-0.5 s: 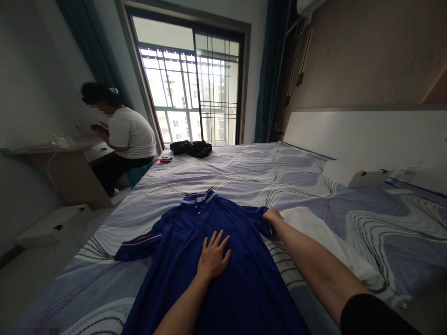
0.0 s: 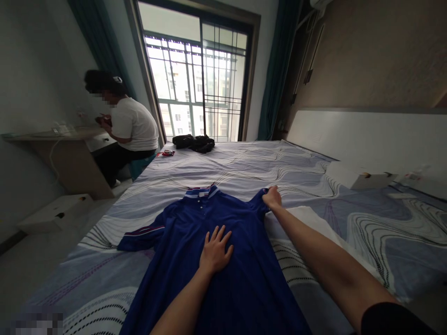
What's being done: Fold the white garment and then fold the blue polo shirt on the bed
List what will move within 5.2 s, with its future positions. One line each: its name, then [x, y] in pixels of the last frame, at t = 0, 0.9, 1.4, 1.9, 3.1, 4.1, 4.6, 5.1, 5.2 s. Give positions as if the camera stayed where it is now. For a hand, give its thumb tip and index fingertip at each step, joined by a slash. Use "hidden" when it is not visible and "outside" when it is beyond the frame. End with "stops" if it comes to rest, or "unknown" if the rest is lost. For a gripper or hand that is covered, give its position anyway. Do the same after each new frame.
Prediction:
blue polo shirt: [213, 261] [223, 254] [224, 260] [224, 253] [220, 266] [202, 274] [199, 271] [197, 274] [194, 273]
left hand: [232, 246]/[232, 232] [234, 207]/[228, 204] [229, 210]/[223, 213] [240, 189]/[237, 191] [224, 217]/[219, 218] [136, 246]/[128, 255] unknown
right hand: [263, 194]/[267, 188] [257, 226]/[254, 216] [258, 226]/[258, 211] [260, 225]/[255, 218] [259, 226]/[257, 217] [212, 266]/[211, 247] stops

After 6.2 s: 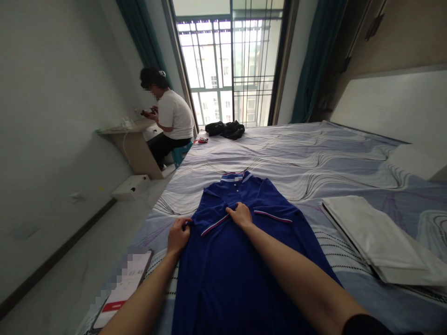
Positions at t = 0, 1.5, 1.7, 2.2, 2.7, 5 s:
blue polo shirt: [237, 249] [243, 245] [242, 244] [241, 234] [241, 234] hidden
left hand: [187, 227]/[191, 222] [225, 204]/[217, 194] [225, 204]/[217, 194] [220, 194]/[217, 187] [229, 187]/[229, 181] unknown
right hand: [230, 211]/[235, 208] [257, 208]/[257, 207] [246, 206]/[250, 204] [248, 193]/[252, 184] [244, 184]/[246, 177] unknown

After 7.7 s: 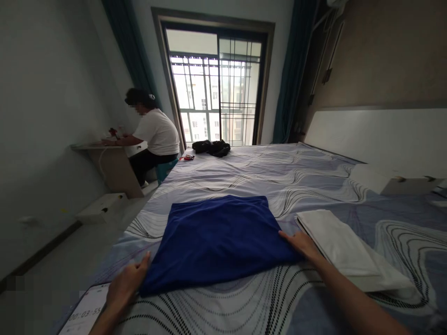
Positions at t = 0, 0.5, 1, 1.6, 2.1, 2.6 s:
blue polo shirt: [222, 240] [223, 249] [229, 299] [226, 288] [225, 297] [230, 305]
left hand: [152, 249]/[148, 264] [145, 275]/[145, 280] unknown
right hand: [280, 231]/[289, 242] [297, 256]/[296, 260] [280, 301]/[281, 276] [238, 234]/[240, 222] [287, 234]/[286, 224] [329, 329]/outside

